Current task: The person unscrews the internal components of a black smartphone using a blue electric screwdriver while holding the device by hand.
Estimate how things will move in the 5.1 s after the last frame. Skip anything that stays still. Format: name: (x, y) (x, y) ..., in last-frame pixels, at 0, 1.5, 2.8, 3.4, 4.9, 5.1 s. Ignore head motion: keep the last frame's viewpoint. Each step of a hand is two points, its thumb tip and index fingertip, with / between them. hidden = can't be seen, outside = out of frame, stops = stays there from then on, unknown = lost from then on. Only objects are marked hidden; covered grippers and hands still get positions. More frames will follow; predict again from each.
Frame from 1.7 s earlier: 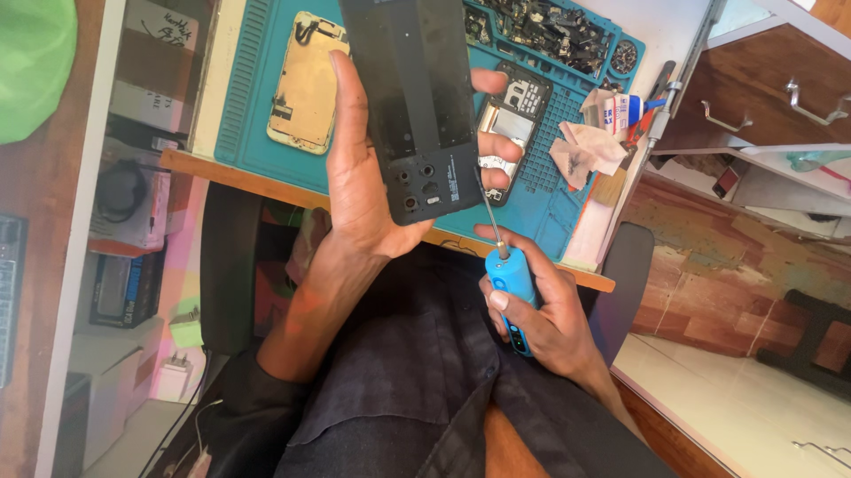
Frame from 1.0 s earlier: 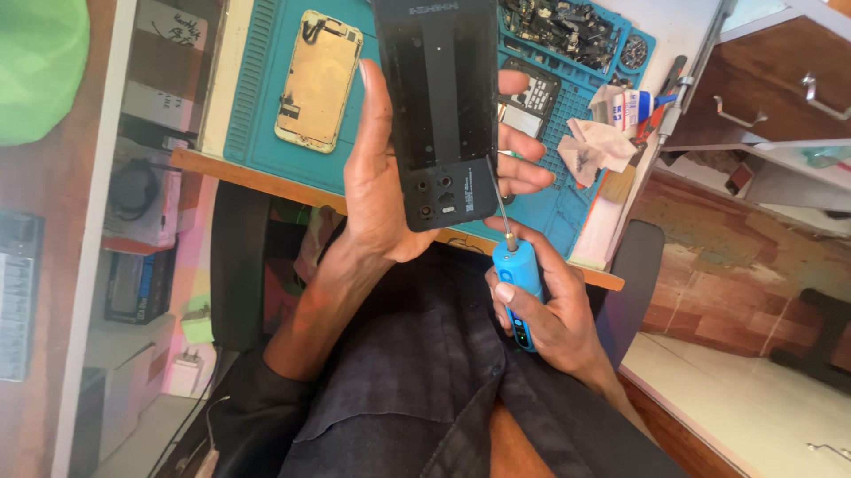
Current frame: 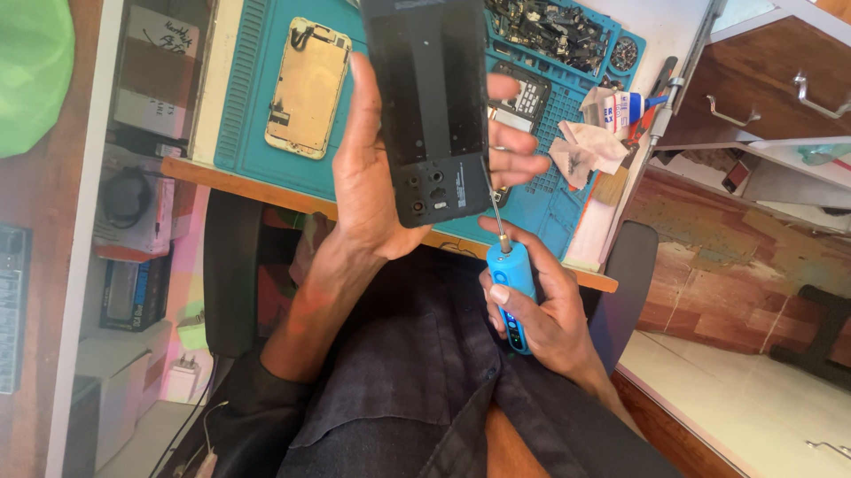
black smartphone back cover: (429, 104) (464, 126) (466, 185) (460, 173) (447, 156) (450, 154)
blue electric screwdriver: (512, 285) (513, 282) (496, 293) stops
left hand: (344, 67)/(502, 95) (393, 78)/(516, 154) (452, 123)/(517, 107) (436, 117)/(507, 106) (412, 98)/(488, 107) (412, 96)/(487, 98)
right hand: (491, 289)/(486, 223) (497, 283)/(503, 218) (477, 311)/(469, 260) (475, 311)/(458, 247) (477, 309)/(466, 251) (479, 309)/(467, 250)

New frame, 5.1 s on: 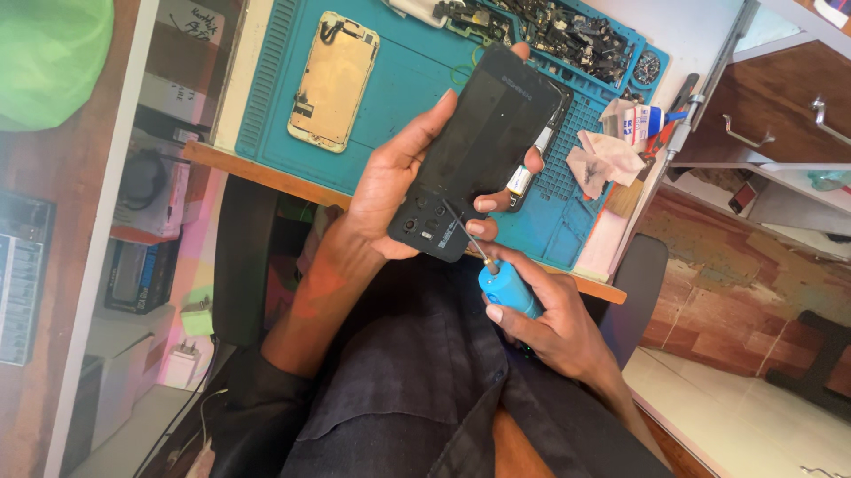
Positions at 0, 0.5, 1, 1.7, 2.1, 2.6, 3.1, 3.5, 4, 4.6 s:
black smartphone back cover: (476, 151) (472, 147) (468, 141) (470, 132) (466, 130) (470, 137) (474, 142) (475, 143) (482, 154) (482, 151)
blue electric screwdriver: (512, 293) (512, 292) (514, 290) (537, 281) (523, 272) (528, 272) (532, 268) stops
left hand: (443, 92)/(517, 98) (434, 91)/(513, 101) (426, 83)/(510, 106) (471, 119)/(531, 84) (501, 146)/(538, 116) (506, 160)/(535, 135) (504, 165)/(535, 143) (506, 164)/(539, 137) (510, 175)/(542, 151) (487, 145)/(544, 152)
right hand: (493, 308)/(482, 250) (493, 305)/(481, 247) (496, 302)/(487, 246) (522, 277)/(526, 215) (503, 273)/(506, 213) (507, 270)/(513, 211) (510, 269)/(517, 208) (515, 266)/(523, 204) (511, 269)/(517, 215) (513, 269)/(518, 212)

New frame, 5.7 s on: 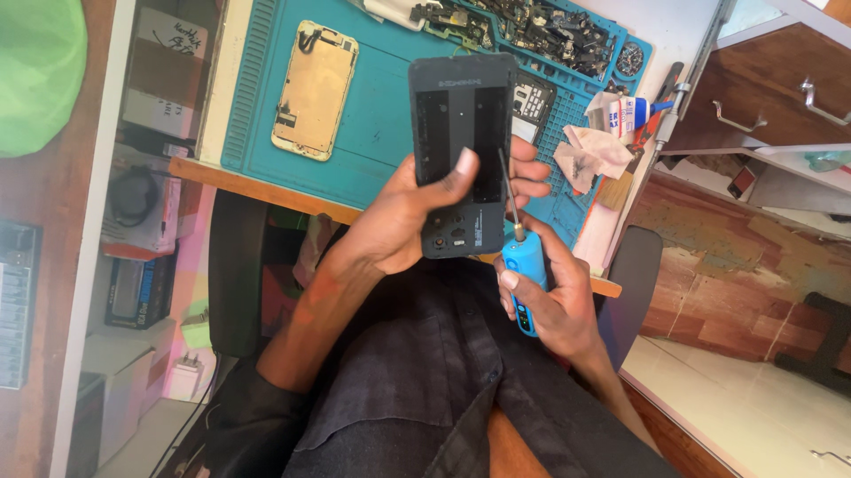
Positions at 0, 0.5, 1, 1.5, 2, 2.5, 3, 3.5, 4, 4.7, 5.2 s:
black smartphone back cover: (461, 154) (454, 146) (461, 149) (472, 154) (470, 161) (478, 167) (474, 160) (453, 181) (449, 188) stops
blue electric screwdriver: (525, 271) (521, 268) (524, 263) (527, 261) (528, 259) (529, 252) (527, 239) (525, 240) (511, 248) stops
left hand: (476, 153)/(524, 147) (503, 174)/(516, 141) (506, 177)/(524, 149) (506, 173)/(530, 148) (489, 167)/(527, 155) (490, 172)/(521, 160) (483, 173)/(518, 142) (463, 121)/(498, 86) (489, 155)/(507, 116) (487, 157)/(501, 127) (488, 154)/(501, 130)
right hand: (503, 273)/(509, 214) (500, 271)/(506, 211) (502, 264)/(511, 205) (508, 260)/(516, 206) (506, 258)/(514, 206) (508, 250)/(514, 201) (504, 237)/(512, 196) (498, 239)/(501, 199) (496, 252)/(495, 196) (494, 254)/(485, 206) (494, 253)/(487, 206)

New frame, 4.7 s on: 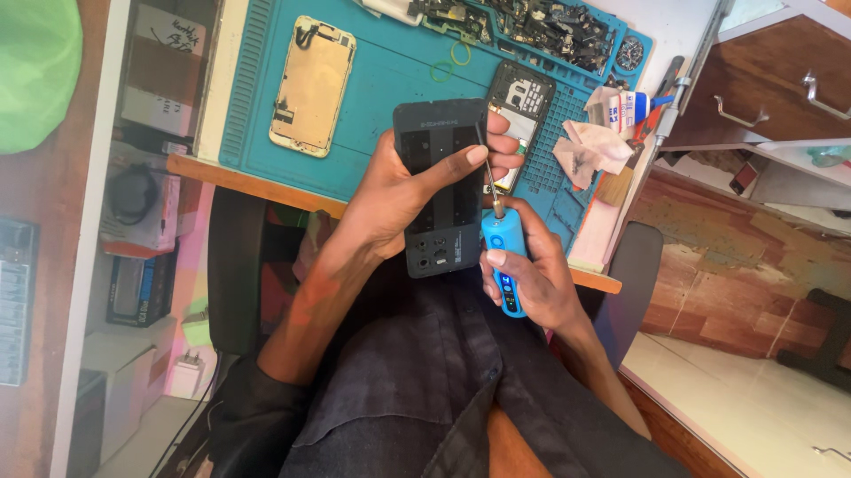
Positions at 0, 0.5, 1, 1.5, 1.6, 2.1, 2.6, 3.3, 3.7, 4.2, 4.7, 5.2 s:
black smartphone back cover: (443, 187) (442, 188) (451, 195) (454, 195) (454, 195) (457, 193) (451, 187) (453, 188) (457, 194) stops
left hand: (483, 154)/(497, 124) (484, 151)/(498, 127) (492, 162)/(510, 139) (491, 161)/(511, 134) (492, 162)/(512, 135) (469, 137)/(514, 134) (458, 126)/(508, 128) (461, 123)/(512, 130) (469, 133)/(515, 138) (472, 151)/(514, 151) (475, 151)/(516, 143) (471, 141)/(514, 138)
right hand: (491, 251)/(482, 204) (491, 251)/(484, 203) (494, 246)/(493, 198) (495, 246)/(493, 199) (495, 245)/(494, 198) (498, 247)/(499, 197) (492, 257)/(492, 210) (494, 251)/(495, 206) (499, 246)/(499, 196) stops

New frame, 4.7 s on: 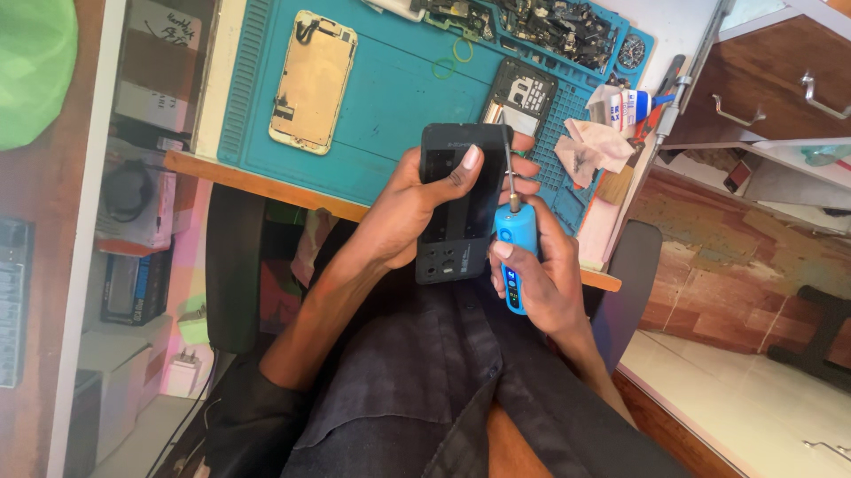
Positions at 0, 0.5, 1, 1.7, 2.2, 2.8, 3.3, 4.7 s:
black smartphone back cover: (461, 202) (460, 199) (464, 200) (453, 190) (453, 196) (454, 199) (427, 191) (451, 177)
blue electric screwdriver: (516, 246) (516, 249) (520, 246) (517, 264) (515, 262) (523, 254) (555, 236) (546, 266)
left hand: (480, 153)/(520, 145) (476, 143)/(518, 139) (481, 148)/(520, 143) (458, 125)/(509, 121) (460, 133)/(509, 134) (464, 134)/(512, 137) (436, 138)/(424, 86) (549, 167)/(575, 154)
right hand: (500, 241)/(499, 203) (499, 247)/(503, 199) (502, 243)/(504, 198) (498, 265)/(497, 216) (497, 262)/(497, 214) (502, 252)/(504, 211) (574, 204)/(544, 177) (577, 262)/(554, 163)

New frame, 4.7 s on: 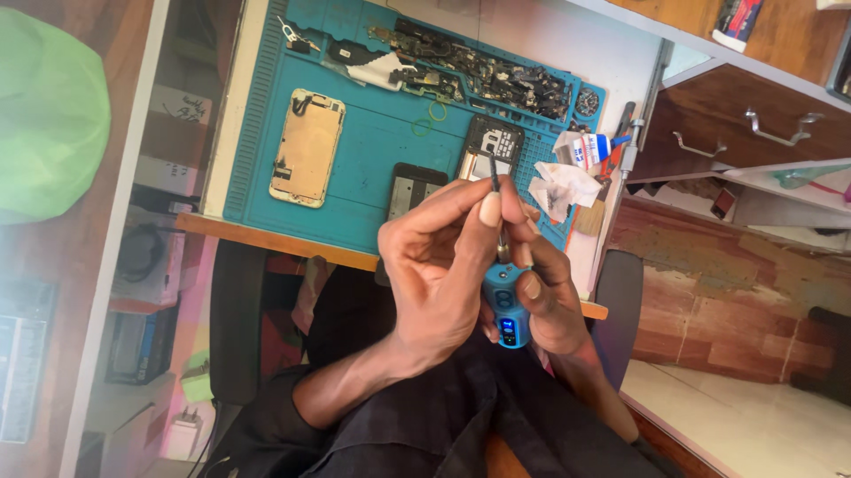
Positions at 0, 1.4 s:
blue electric screwdriver: (505, 295) (535, 274)
left hand: (490, 209)/(513, 196) (526, 227)/(551, 187)
right hand: (534, 289)/(510, 201) (541, 262)/(532, 241)

